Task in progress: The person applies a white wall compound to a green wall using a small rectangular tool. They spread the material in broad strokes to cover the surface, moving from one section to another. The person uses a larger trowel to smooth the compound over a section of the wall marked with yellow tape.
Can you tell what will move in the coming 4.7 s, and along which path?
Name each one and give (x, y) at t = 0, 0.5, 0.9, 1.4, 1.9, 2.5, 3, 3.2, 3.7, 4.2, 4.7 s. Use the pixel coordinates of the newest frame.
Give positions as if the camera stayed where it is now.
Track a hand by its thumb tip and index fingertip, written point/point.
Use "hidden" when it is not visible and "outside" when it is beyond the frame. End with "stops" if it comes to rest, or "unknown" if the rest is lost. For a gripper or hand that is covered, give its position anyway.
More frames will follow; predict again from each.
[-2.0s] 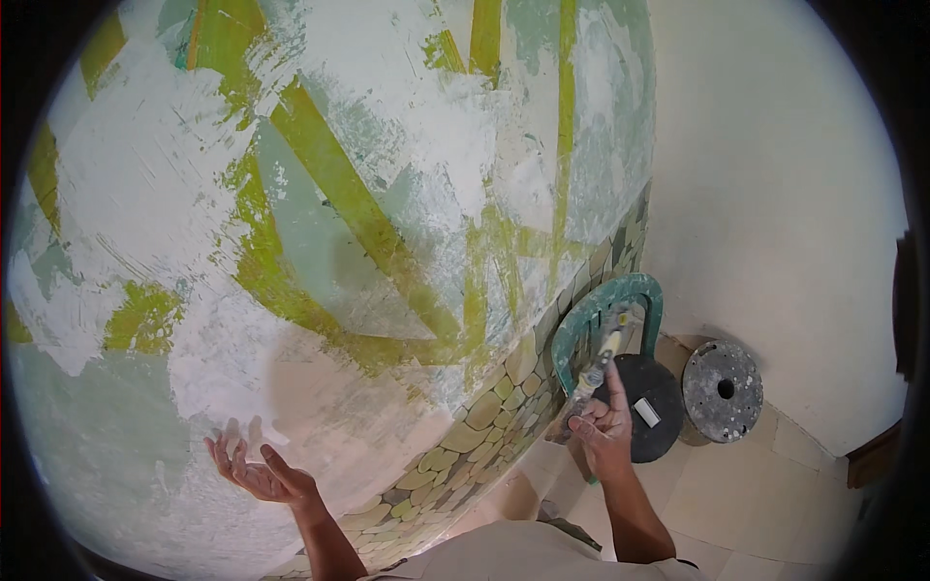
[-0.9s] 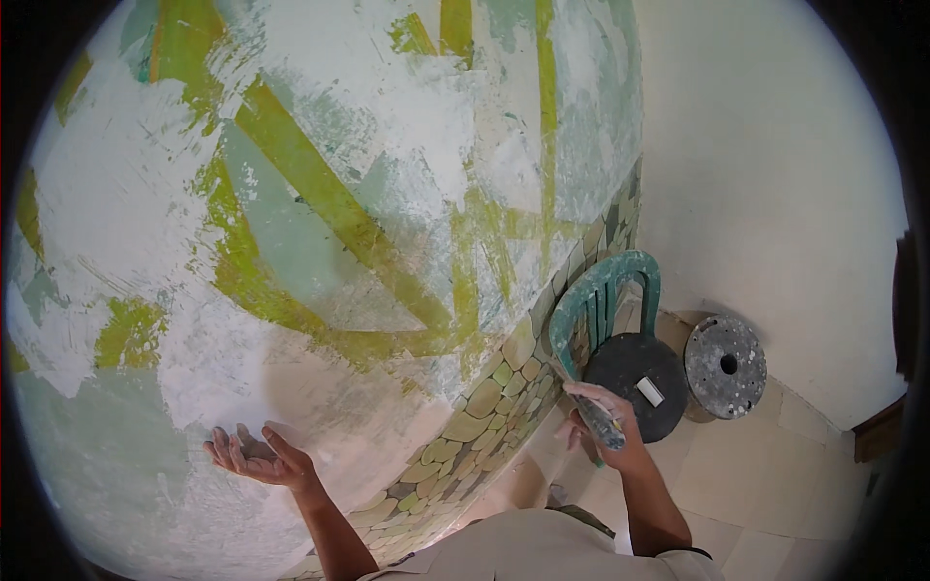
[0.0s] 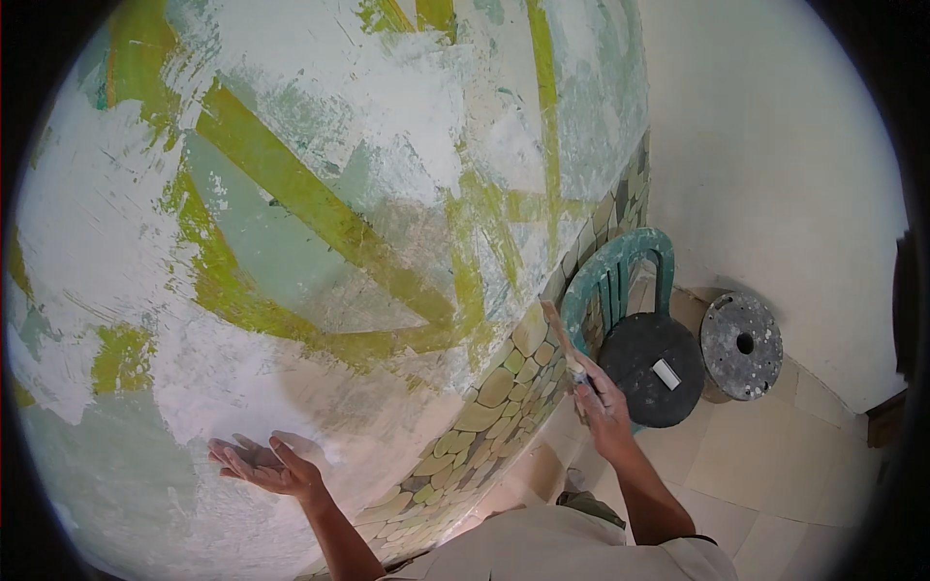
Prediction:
small rectangular trowel: (574, 362) (496, 264) (472, 218) (421, 132) outside (501, 221) (452, 164) (388, 102) (238, 54) (270, 239) (111, 103)
left hand: (267, 438)/(229, 443) (273, 438)/(252, 421) (275, 437)/(254, 420) (279, 437)/(258, 420) (281, 435)/(263, 418) (281, 436)/(262, 419) (281, 436)/(263, 418) (281, 435)/(265, 418) (285, 433)/(273, 419) (299, 435)/(280, 418) (248, 522)/(220, 521)
right hand: (575, 393)/(579, 356) (504, 299)/(505, 258) (479, 248)/(478, 207) (434, 166)/(428, 120) (339, 28)/outside (509, 241)/(505, 209) (469, 189)/(459, 150) (414, 132)/(397, 88) (277, 93)/(242, 43) (301, 269)/(268, 223) (128, 121)/(115, 81)

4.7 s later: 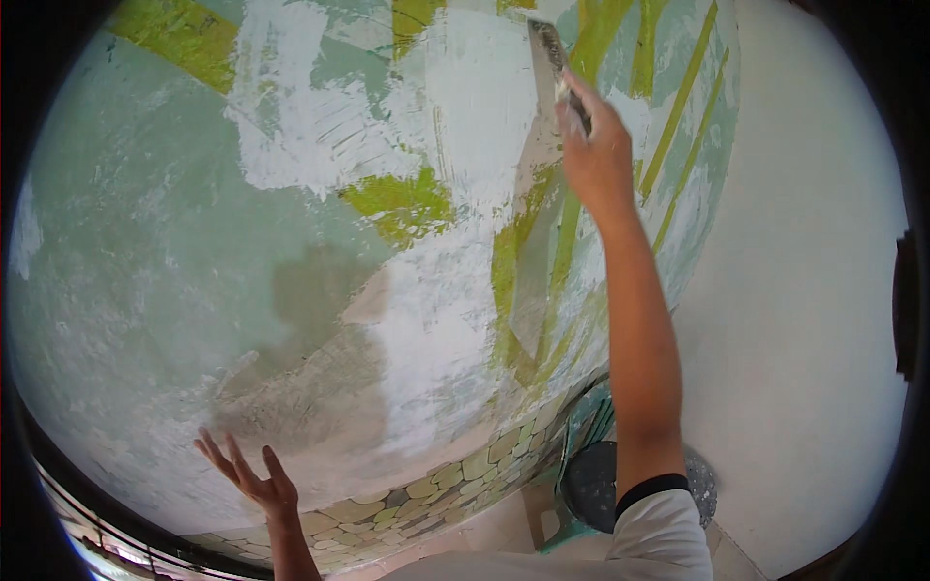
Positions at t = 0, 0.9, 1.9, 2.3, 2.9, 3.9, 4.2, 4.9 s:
small rectangular trowel: (561, 80) (504, 118) (308, 88) (369, 128) (435, 430) (456, 399) (459, 320) (489, 364)
left hand: (263, 447)/(228, 427) (268, 453)/(244, 434) (268, 449)/(246, 432) (263, 449)/(240, 432) (265, 479)/(212, 470) (265, 490)/(218, 478) stops
right hand: (566, 108)/(573, 74) (503, 152)/(515, 113) (320, 124)/(312, 69) (374, 189)/(373, 115) (432, 445)/(441, 418) (451, 417)/(461, 391) (459, 347)/(469, 311) (483, 383)/(496, 353)

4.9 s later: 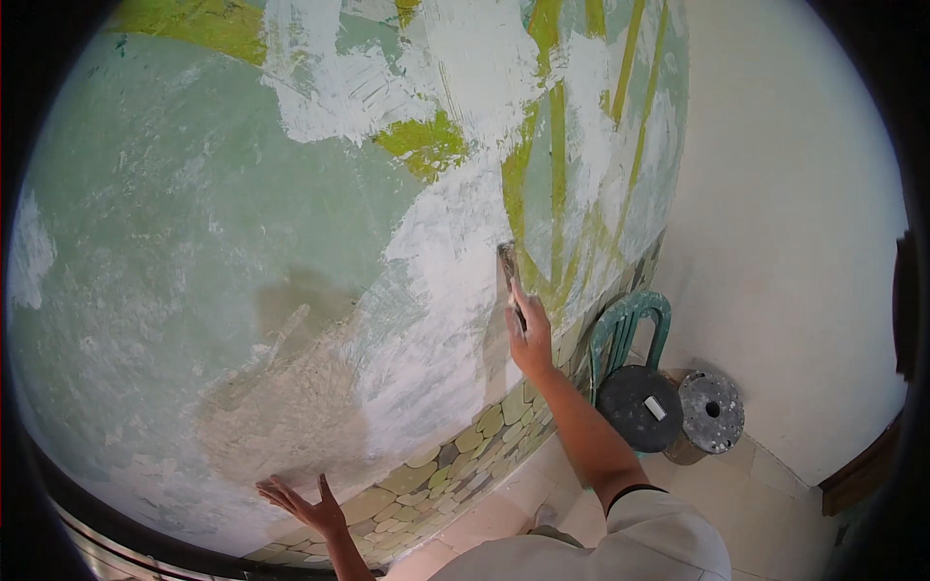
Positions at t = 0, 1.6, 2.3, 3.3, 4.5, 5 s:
small rectangular trowel: (513, 290) (523, 166) (502, 107) (510, 39) (698, 406) (669, 369)
left hand: (318, 476)/(270, 476) (319, 476)/(274, 476) (328, 474)/(278, 474) (327, 477)/(277, 476) (478, 321)/(456, 291) (426, 330)/(394, 318)
right hand: (511, 310)/(517, 279) (519, 190)/(525, 153) (504, 137)/(505, 94) (512, 67)/(513, 35) (690, 418)/(699, 405) (670, 369)/(671, 356)

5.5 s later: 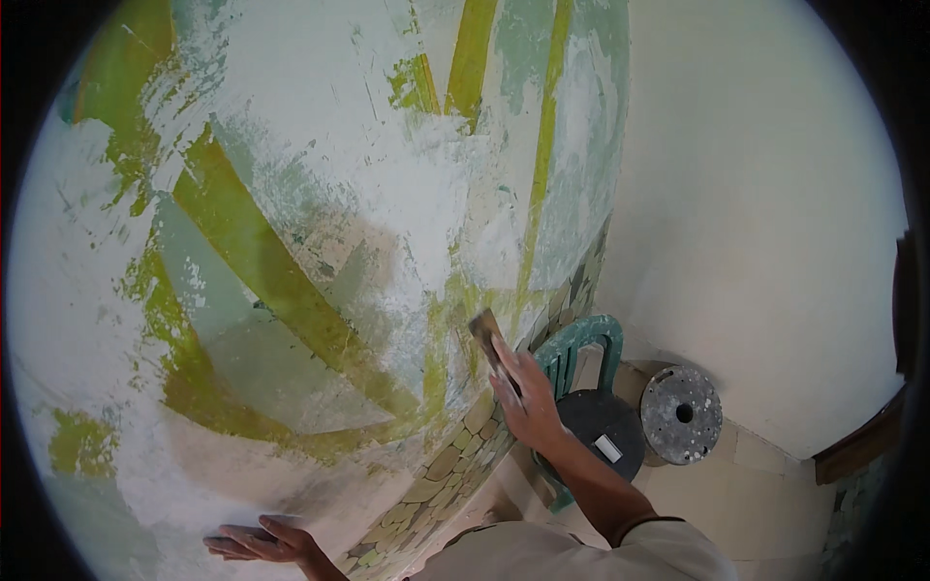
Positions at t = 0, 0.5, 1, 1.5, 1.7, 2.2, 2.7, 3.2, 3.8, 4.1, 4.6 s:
small rectangular trowel: (498, 359) (451, 289) (449, 273) (444, 237) (444, 233) (427, 171) (396, 87) (386, 26) (540, 353) (551, 459) (597, 446)
left hand: (258, 520)/(218, 523) (266, 523)/(227, 523) (270, 528)/(239, 521) (271, 527)/(243, 521) (269, 527)/(252, 519) (266, 529)/(256, 527) (275, 535)/(268, 529) (283, 538)/(273, 526) (276, 531)/(261, 525) (264, 526)/(236, 522) (270, 509)/(227, 519)
right hand: (497, 380)/(500, 337) (451, 310)/(452, 262) (447, 294)/(449, 244) (442, 258)/(443, 207) (439, 250)/(441, 199) (426, 202)/(428, 148) (397, 111)/(401, 60) (368, 31)/outside (538, 357)/(541, 337) (558, 438)/(556, 442) (594, 439)/(594, 438)

